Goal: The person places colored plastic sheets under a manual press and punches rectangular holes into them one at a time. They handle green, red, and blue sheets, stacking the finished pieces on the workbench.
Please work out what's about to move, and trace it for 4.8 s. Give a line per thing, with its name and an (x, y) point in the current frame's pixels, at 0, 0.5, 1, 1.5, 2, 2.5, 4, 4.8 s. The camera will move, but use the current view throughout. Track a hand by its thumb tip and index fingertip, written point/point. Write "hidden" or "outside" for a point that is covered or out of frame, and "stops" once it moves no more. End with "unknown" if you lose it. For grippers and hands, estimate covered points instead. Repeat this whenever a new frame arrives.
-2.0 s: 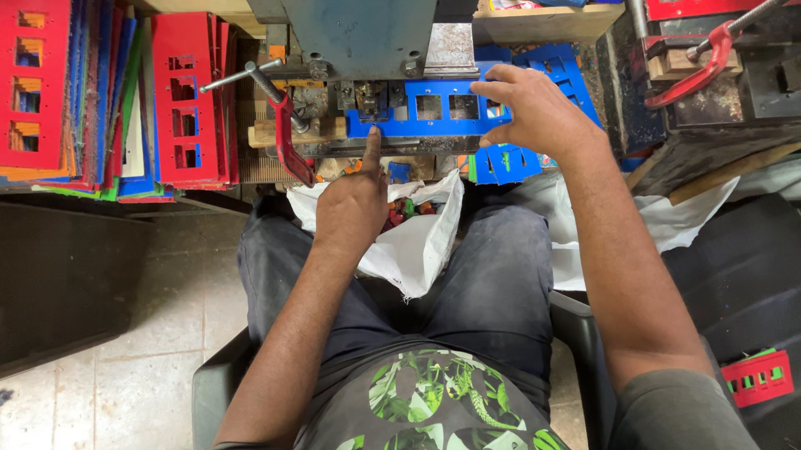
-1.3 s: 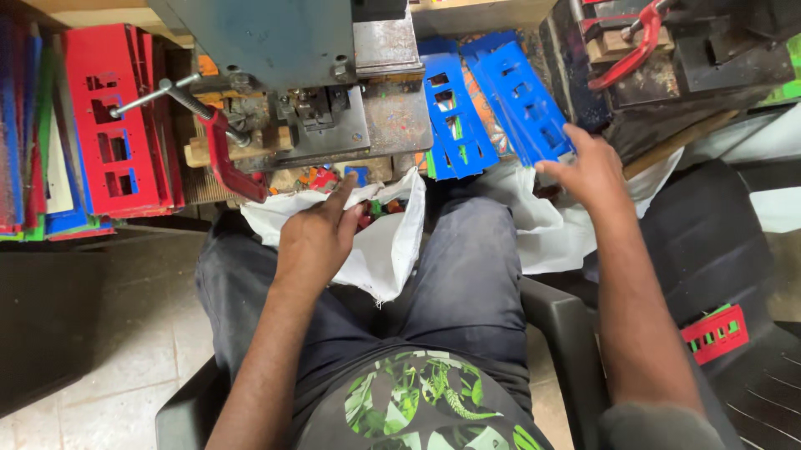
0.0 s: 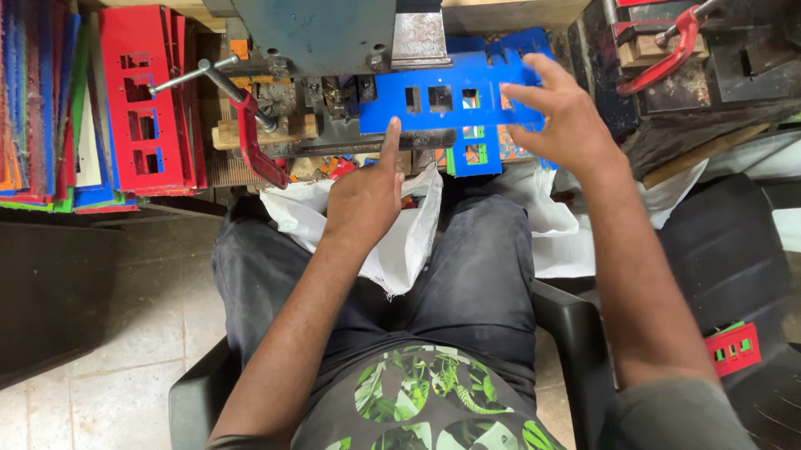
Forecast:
blue plastic sheet with rectangular holes: (451, 99) (450, 99) (449, 99) (408, 101) (410, 101) (410, 101) (407, 103) (523, 126)
left hand: (399, 179)/(388, 122) (400, 176)/(388, 118) (400, 177)/(389, 119) (363, 176)/(348, 123) (365, 176)/(346, 122) (366, 177)/(347, 122) (363, 183)/(348, 131) (434, 311)/(437, 305)
right hand: (512, 135)/(506, 90) (511, 125)/(529, 83) (514, 124)/(533, 83) (473, 125)/(493, 88) (471, 127)/(494, 87) (472, 126)/(494, 87) (474, 138)/(456, 80) (558, 193)/(566, 143)

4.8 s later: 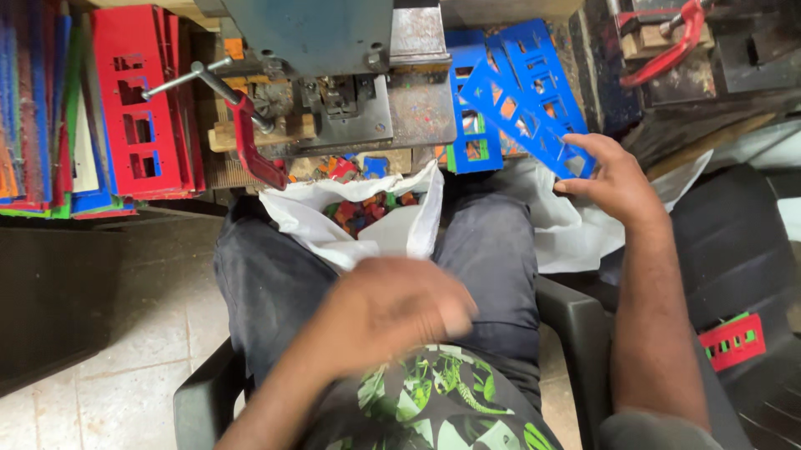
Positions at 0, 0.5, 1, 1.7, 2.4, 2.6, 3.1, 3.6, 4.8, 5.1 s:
blue plastic sheet with rectangular holes: (526, 121) (541, 84) stops
blue plastic sheet with rectangular holes: (472, 104) (472, 104) (485, 98) (455, 105) (448, 96) (440, 96) (407, 99) stops
left hand: (438, 312)/(441, 305) outside unknown
right hand: (560, 188)/(568, 136) (497, 150)/(537, 114) (491, 162)/(515, 133) (532, 144)/(521, 115) (513, 121)/(533, 79) (503, 121)/(524, 79) (476, 120)/(495, 77) (473, 120)/(490, 75) (468, 134)/(450, 63) (468, 135)/(450, 68)

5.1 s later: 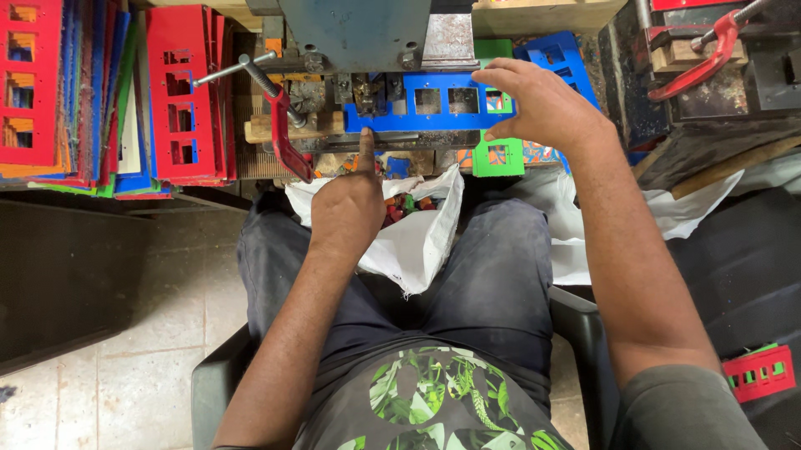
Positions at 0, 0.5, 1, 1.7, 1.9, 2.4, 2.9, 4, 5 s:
blue plastic sheet with rectangular holes: (433, 101) (432, 101) (573, 107) (561, 91) stops
green plastic sheet with rectangular holes: (496, 109) (496, 109) (496, 109) (502, 104) (529, 106) (482, 111) (475, 102) (435, 102) (435, 102)
left hand: (368, 192)/(357, 130) (371, 186)/(359, 131) (380, 205)/(375, 168) (383, 222)/(381, 196) (392, 221)/(386, 189) (410, 190)/(400, 130) (396, 181)/(392, 124) (360, 186)/(352, 127) (365, 184)/(352, 129)
right hand: (491, 142)/(477, 75) (491, 141)/(476, 76) (581, 179)/(608, 126) (492, 160)/(526, 143) (556, 175)/(567, 150) (554, 156)/(550, 127) (541, 133)/(558, 93) (500, 132)/(520, 92) (500, 132)/(520, 91)

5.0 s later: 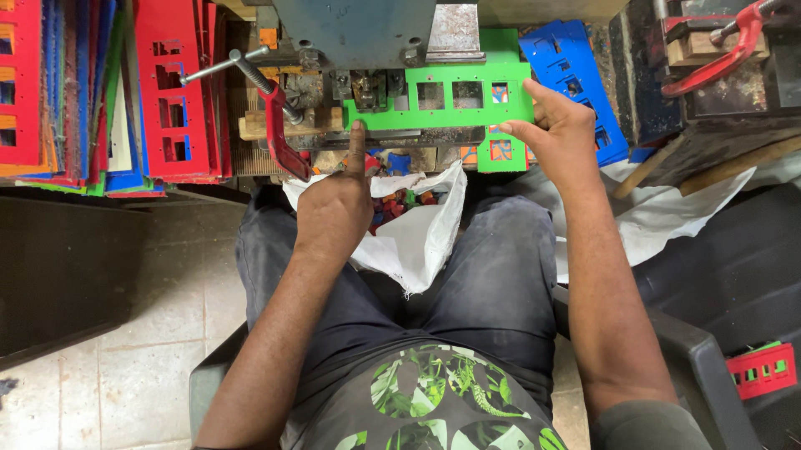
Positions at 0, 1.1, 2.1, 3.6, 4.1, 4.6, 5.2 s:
green plastic sheet with rectangular holes: (438, 96) (436, 96) (572, 116) (576, 89) stops
green plastic sheet with rectangular holes: (501, 103) (501, 103) (501, 103) (483, 139) (481, 96) (481, 94) (441, 95)
left hand: (365, 180)/(351, 124) (364, 185)/(352, 124) (367, 197)/(358, 173) (419, 195)/(411, 143) (412, 176)/(405, 117) (407, 176)/(402, 117) (371, 177)/(360, 121)
right hand: (505, 126)/(526, 84) (497, 135)/(484, 58) (578, 193)/(601, 130) (550, 199)/(554, 158) (549, 129)/(558, 96) (547, 123)/(572, 87) (508, 122)/(531, 87)

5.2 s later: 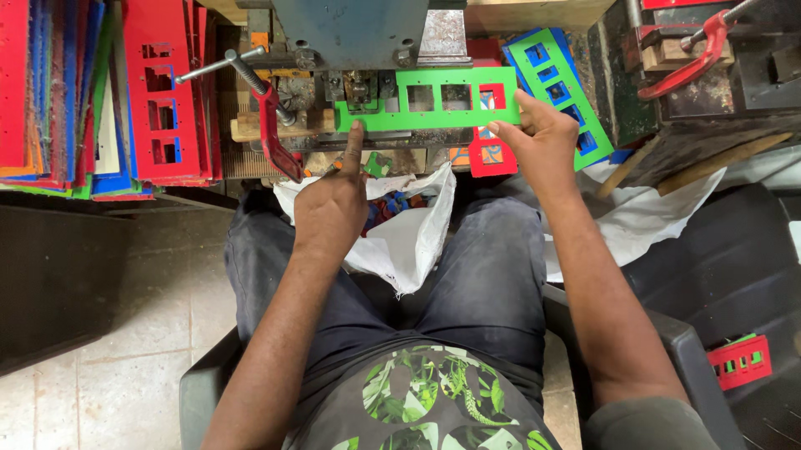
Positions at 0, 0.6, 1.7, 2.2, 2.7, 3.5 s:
green plastic sheet with rectangular holes: (429, 99) (429, 98) (425, 99) (425, 98) (428, 99) (563, 97)
left hand: (362, 179)/(351, 124) (363, 179)/(350, 124) (365, 179)/(352, 122) (365, 178)/(352, 121) (368, 178)/(355, 122) (366, 210)/(364, 176)
right hand: (494, 126)/(515, 91) (494, 125)/(515, 92) (479, 136)/(466, 60) (481, 134)/(464, 70) (488, 137)/(471, 73) (484, 160)/(527, 127)

